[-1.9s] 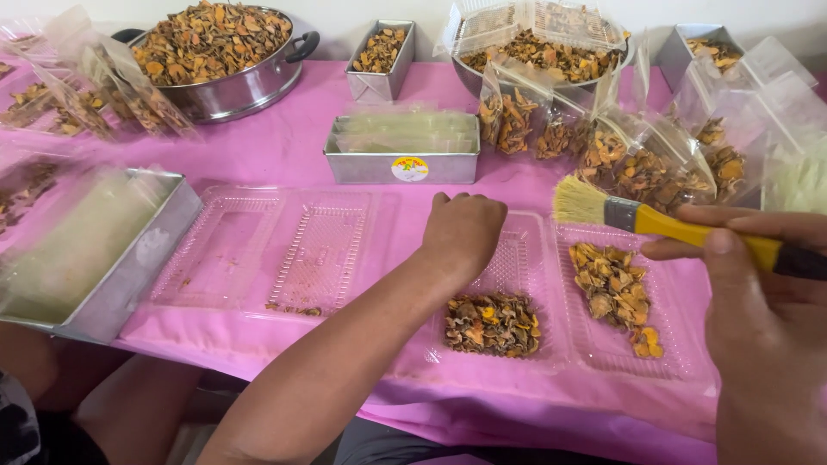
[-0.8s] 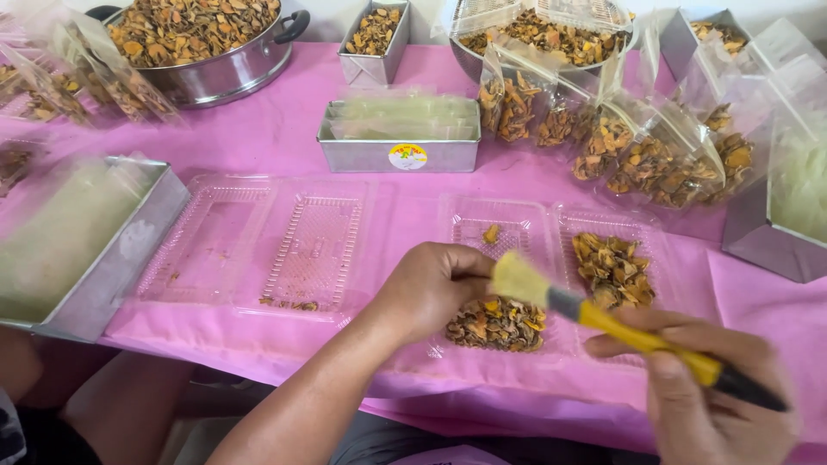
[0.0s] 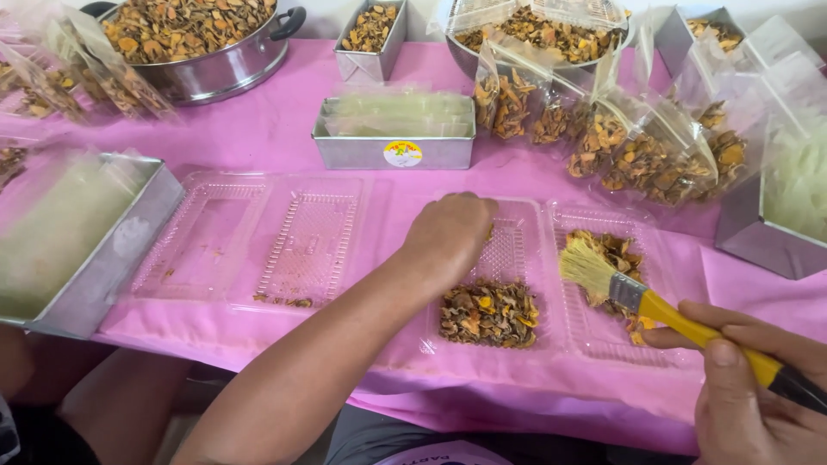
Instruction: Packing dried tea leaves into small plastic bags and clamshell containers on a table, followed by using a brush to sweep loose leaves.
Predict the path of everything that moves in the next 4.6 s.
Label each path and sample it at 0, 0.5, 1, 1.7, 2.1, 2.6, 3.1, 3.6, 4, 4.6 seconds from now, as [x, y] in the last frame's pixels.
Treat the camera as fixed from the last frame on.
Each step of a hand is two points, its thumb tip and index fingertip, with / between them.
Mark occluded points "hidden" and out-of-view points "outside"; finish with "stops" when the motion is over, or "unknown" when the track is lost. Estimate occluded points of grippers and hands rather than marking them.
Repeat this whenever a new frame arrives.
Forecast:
yellow-handled paintbrush: [691, 328] [679, 336] [663, 340] [639, 336] [642, 331] [680, 342] [682, 344] [680, 346] [681, 348] [628, 349]
small brown dried slice: hidden hidden [500, 271] [496, 261] [500, 263] [485, 212] [476, 220] [467, 227] stops
left hand: [461, 239]/[480, 234] [449, 299]/[465, 313] [497, 273]/[506, 270] [494, 263]/[500, 259] [493, 265]/[503, 261] [477, 211]/[487, 218] [463, 228]/[479, 226] [472, 290]/[482, 304] [484, 289]/[482, 293] [489, 287]/[494, 288]
right hand: [720, 333]/[700, 312] [716, 353]/[713, 341] [692, 356]/[695, 342] [660, 353]/[660, 336] [667, 358]/[668, 336] [710, 355]/[708, 340] [716, 355]/[710, 335] [722, 356]/[716, 349] [714, 347]/[683, 332] [667, 362]/[644, 353]

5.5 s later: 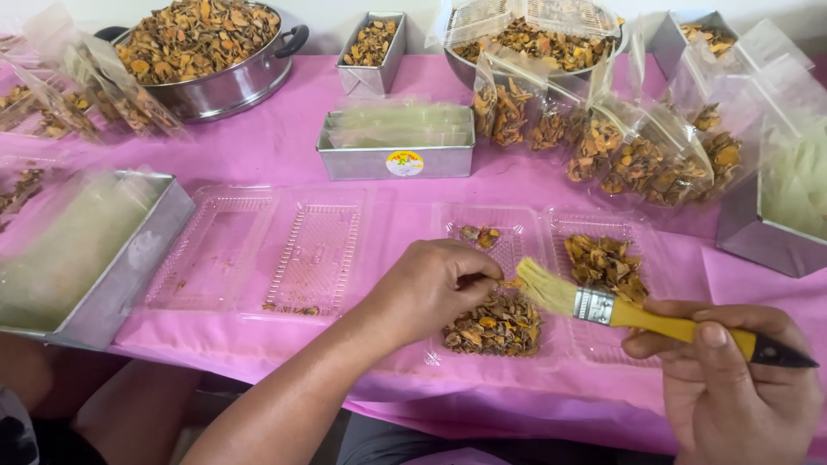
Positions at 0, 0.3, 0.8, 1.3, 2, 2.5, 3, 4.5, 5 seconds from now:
yellow-handled paintbrush: [659, 323] [700, 327] [717, 336] [710, 340] [641, 350] [632, 361] [664, 341] [706, 354] [705, 352]
small orange dried slice: [512, 283] [480, 231] hidden hidden hidden hidden hidden hidden hidden
left hand: [494, 286]/[506, 282] [472, 235]/[475, 237] [467, 248]/[472, 258] [483, 325]/[487, 333] [508, 297]/[496, 314] [499, 300]/[506, 309] [501, 301]/[503, 308] [506, 347]/[514, 359] [492, 324]/[503, 341]
right hand: [713, 332]/[707, 320] [763, 326]/[725, 327] [780, 343]/[757, 333] [769, 345]/[753, 345] [676, 360]/[672, 350] [663, 363]/[658, 349] [706, 356]/[694, 344] [762, 356]/[748, 363] [761, 357]/[742, 365]

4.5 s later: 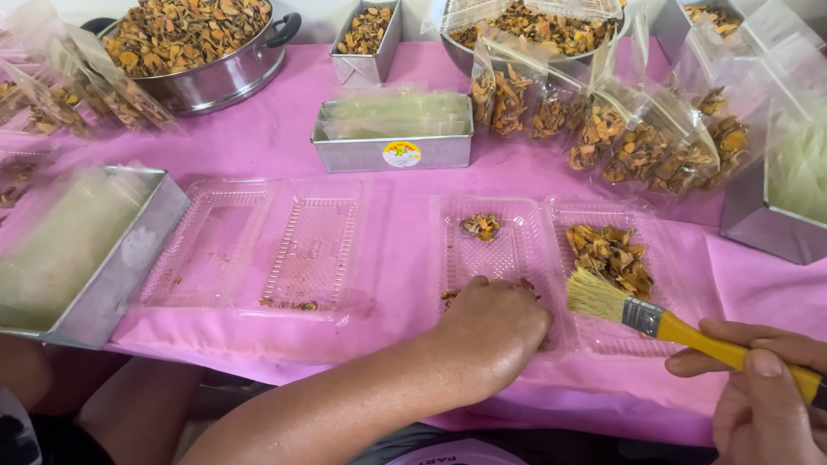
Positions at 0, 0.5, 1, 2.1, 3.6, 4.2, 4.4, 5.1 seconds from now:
yellow-handled paintbrush: [707, 345] [706, 344] [639, 337] [690, 337] [670, 345] [615, 355] [632, 353] [628, 348]
long pale orange dried slice: hidden hidden hidden hidden hidden [492, 299] [488, 284] [491, 281]
left hand: [503, 340]/[512, 352] [489, 318]/[500, 334] [498, 274]/[495, 275] [451, 238]/[468, 242] [468, 329]/[473, 345] [490, 286]/[501, 260] [479, 271]/[488, 239] [486, 278]/[495, 235]
right hand: [765, 347]/[750, 354] [764, 348]/[744, 356] [672, 346]/[654, 331] [734, 330]/[710, 321] [715, 350]/[709, 344] [637, 367]/[632, 358] [659, 361]/[655, 355] [666, 356]/[655, 348]

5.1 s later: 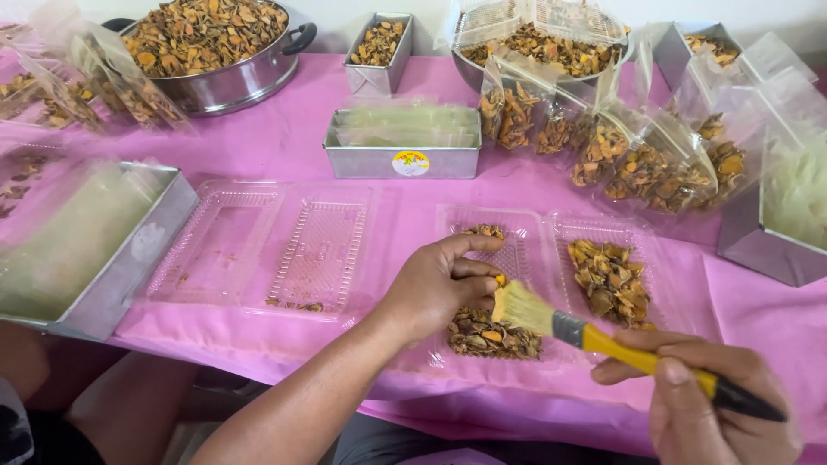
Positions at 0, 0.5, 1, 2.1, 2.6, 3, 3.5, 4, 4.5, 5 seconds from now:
yellow-handled paintbrush: [634, 357] [649, 332] [681, 346] [681, 353] [681, 355] [675, 354] [669, 358] [669, 329] [683, 333] [691, 356]
long pale orange dried slice: [499, 289] [495, 300] hidden [474, 245] stops
left hand: [495, 286]/[504, 244] [486, 289]/[496, 244] [489, 209]/[493, 210] [479, 336]/[477, 340] [470, 333]/[479, 348] [476, 336]/[473, 342] [507, 311]/[503, 323] [503, 298]/[510, 297] [472, 236]/[474, 247] [495, 328]/[479, 336]
right hand: [671, 365]/[661, 358] [679, 347]/[675, 335] [716, 336]/[683, 332] [728, 347]/[705, 347] [716, 346]/[681, 338] [716, 348]/[690, 360] [700, 357]/[671, 342] [705, 356]/[698, 339] [725, 328]/[700, 329] [737, 354]/[723, 361]

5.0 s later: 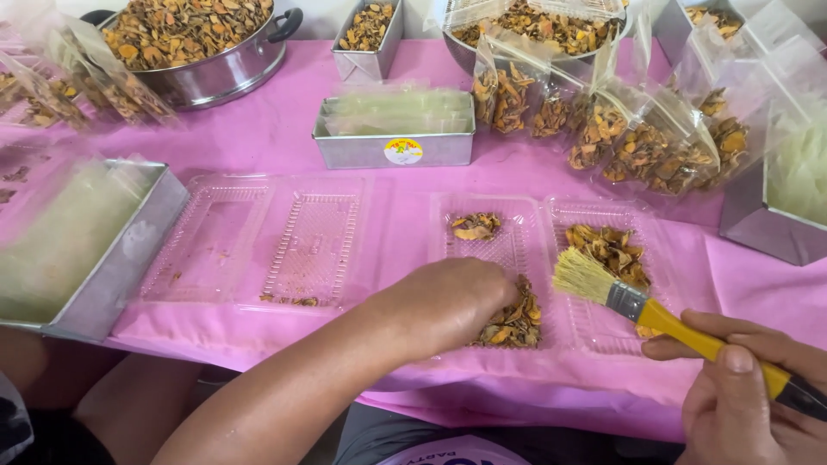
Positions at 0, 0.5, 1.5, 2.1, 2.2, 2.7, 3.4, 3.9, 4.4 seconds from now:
yellow-handled paintbrush: [689, 336] [676, 336] [629, 364] [654, 342] [629, 347] [650, 343] [665, 319] [685, 333] [686, 333]
curled tan dried slice: hidden hidden [506, 287] [500, 288] [497, 288] [505, 291] [505, 287] [475, 215] hidden
left hand: [490, 313]/[474, 322] [476, 314]/[480, 325] [489, 296]/[496, 288] [499, 284]/[500, 280] [496, 284]/[501, 279] [494, 285]/[503, 280] [501, 290]/[504, 275] [458, 211]/[470, 213] [467, 258]/[470, 284]
right hand: [737, 333]/[722, 340] [717, 335]/[700, 346] [660, 362]/[647, 360] [700, 355]/[686, 346] [665, 358]/[655, 351] [684, 347]/[674, 339] [718, 330]/[705, 322] [736, 325]/[687, 316] [738, 323]/[688, 312]

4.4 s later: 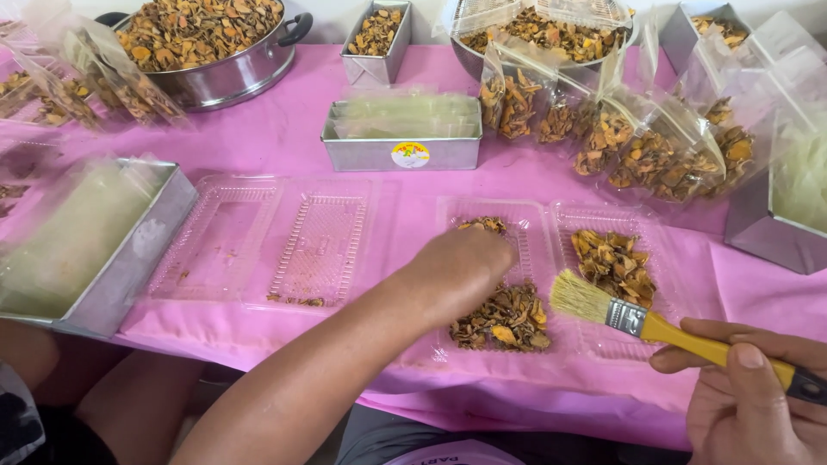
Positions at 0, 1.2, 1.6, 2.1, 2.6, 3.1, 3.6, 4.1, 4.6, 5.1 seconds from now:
yellow-handled paintbrush: [689, 342] [685, 342] [666, 341] [645, 340] [621, 359] [620, 351] [683, 323] [687, 341] stops
round orange dried slice: hidden hidden [494, 268] [505, 280] [502, 267] [508, 256] [513, 257] [485, 216] hidden hidden
left hand: [471, 264]/[474, 289] [483, 313]/[483, 323] [478, 278]/[504, 282] [498, 284]/[507, 271] [498, 271]/[506, 260] [501, 263]/[505, 244] [507, 265]/[509, 243] [461, 231]/[474, 228] [468, 270]/[481, 289] [495, 307]/[491, 315]
right hand: [741, 332]/[691, 321] [737, 335]/[689, 330] [702, 340]/[696, 343] [674, 346]/[671, 342] [657, 378]/[630, 383] [651, 352]/[643, 348] [715, 340]/[703, 328] [728, 335]/[691, 320] stops

